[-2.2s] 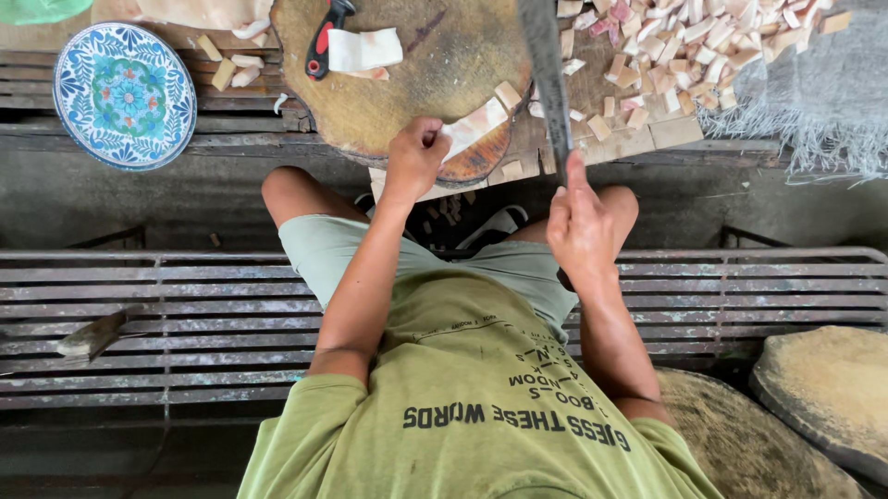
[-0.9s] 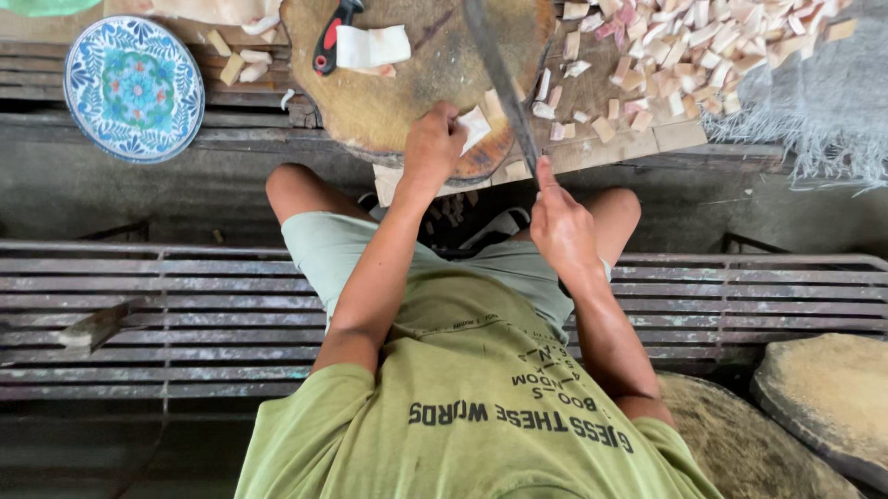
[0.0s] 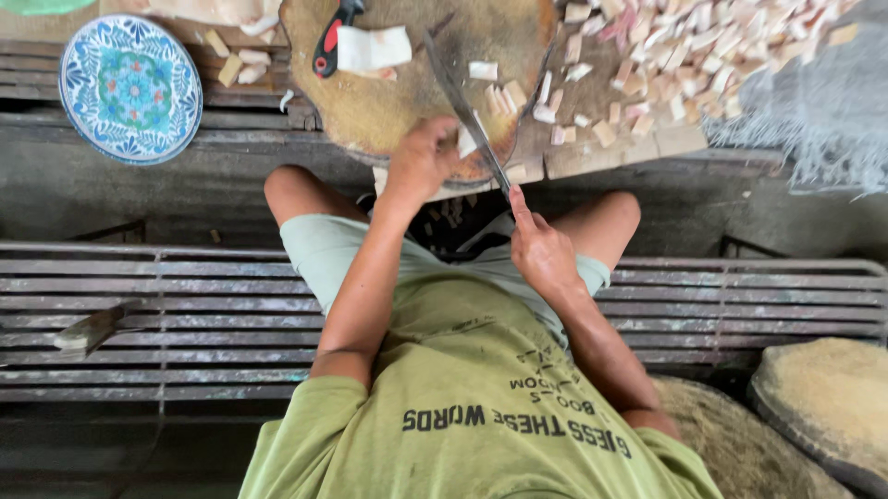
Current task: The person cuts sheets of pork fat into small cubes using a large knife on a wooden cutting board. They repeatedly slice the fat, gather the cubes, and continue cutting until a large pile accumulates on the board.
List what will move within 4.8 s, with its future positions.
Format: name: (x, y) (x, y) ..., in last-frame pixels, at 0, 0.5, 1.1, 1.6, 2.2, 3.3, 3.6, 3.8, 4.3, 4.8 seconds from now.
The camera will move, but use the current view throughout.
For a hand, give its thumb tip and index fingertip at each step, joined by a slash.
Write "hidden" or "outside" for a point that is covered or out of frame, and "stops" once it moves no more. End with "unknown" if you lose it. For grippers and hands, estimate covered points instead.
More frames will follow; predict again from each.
large knife: (476, 132) (472, 157) (494, 125) (573, 98) (577, 90) (570, 82) (522, 97) (567, 91) (552, 89) (523, 94)
curled pork fat strip: (373, 49) (373, 49) (385, 65) (433, 68) (492, 103) (491, 109) (485, 111) (477, 120) (468, 119) (463, 120)
left hand: (457, 147)/(455, 129) (346, 74)/(344, 23) (364, 87)/(356, 67) (418, 63)/(414, 58) (475, 137)/(473, 94) (478, 138)/(475, 107) (478, 137)/(474, 104) (458, 151)/(453, 111) (445, 148)/(438, 115) (448, 147)/(438, 116)
right hand: (522, 223)/(523, 181) (542, 237)/(536, 201) (551, 208)/(548, 167) (583, 187)/(594, 145) (581, 194)/(599, 158) (573, 190)/(586, 154) (552, 194)/(555, 151) (565, 192)/(580, 157) (553, 194)/(565, 155) (538, 200)/(542, 161)

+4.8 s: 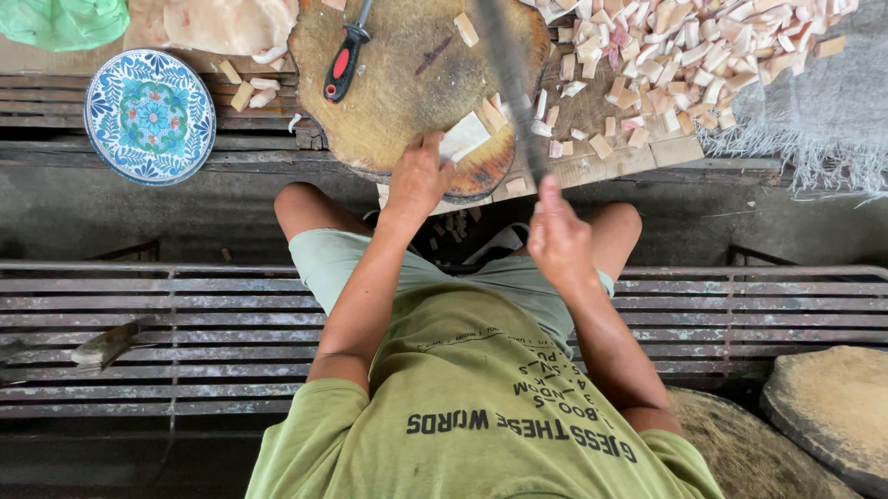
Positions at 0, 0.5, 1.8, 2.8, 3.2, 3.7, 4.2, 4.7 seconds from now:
large knife: (519, 111) (515, 112) (493, 127) outside outside outside outside outside
left hand: (449, 164)/(439, 134) (462, 157)/(450, 131) (417, 156)/(412, 152) outside outside outside outside outside
right hand: (538, 213)/(540, 175) (536, 217)/(539, 179) (554, 202)/(542, 168) (391, 32)/outside (359, 8)/outside (355, 9)/outside outside outside

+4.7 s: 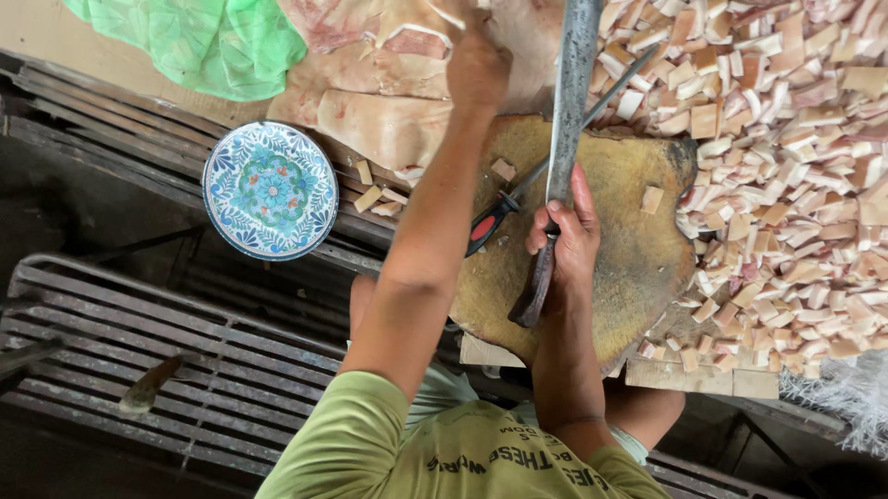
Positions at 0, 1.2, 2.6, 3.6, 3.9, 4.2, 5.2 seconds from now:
large knife: (566, 132) (643, 221) (683, 429) (610, 387) outside (617, 391) (697, 382)
wide pork fat sheet: (499, 35) (494, 186) (568, 362) (563, 402) (565, 400) (553, 398) (551, 405)
left hand: (501, 50)/(483, 14) (515, 248)/(525, 238) (550, 359)/(537, 334) (539, 391)/(532, 365) (541, 389)/(533, 364) (516, 365)/(507, 346) (611, 348)/(604, 334)
right hand: (555, 207)/(577, 165) (614, 305)/(644, 264) outside (614, 475)/(638, 452) outside (612, 480)/(635, 456) (675, 462)/(700, 437)

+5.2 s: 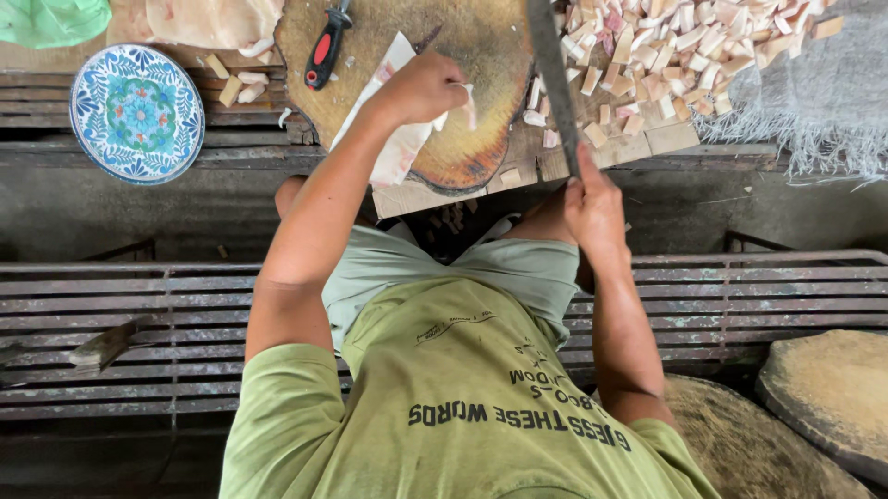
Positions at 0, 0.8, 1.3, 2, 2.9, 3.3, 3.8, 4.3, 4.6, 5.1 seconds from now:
large knife: (556, 90) (575, 81) (540, 84) (526, 89) (538, 94) (553, 93) (512, 113) (551, 111) (533, 101) (513, 107)
wide pork fat sheet: (388, 118) (388, 118) (388, 118) (388, 118) (388, 118) (388, 118) (388, 118) (399, 113) (419, 118) (429, 115)
left hand: (466, 94)/(462, 91) (451, 133)/(461, 115) (446, 140)/(446, 125) (459, 134)/(454, 125) (467, 131)/(463, 124) (469, 133)/(462, 121) (447, 131)/(442, 115) (391, 133)/(358, 116) (420, 126)/(392, 102) (433, 134)/(394, 74)
right hand: (575, 183)/(581, 143) (582, 183)/(598, 143) (569, 182)/(573, 142) (558, 189)/(553, 150) (549, 202)/(558, 166) (561, 204)/(576, 164) (539, 211)/(548, 171) (563, 189)/(567, 150) (547, 182)/(556, 140) (537, 190)/(544, 150)

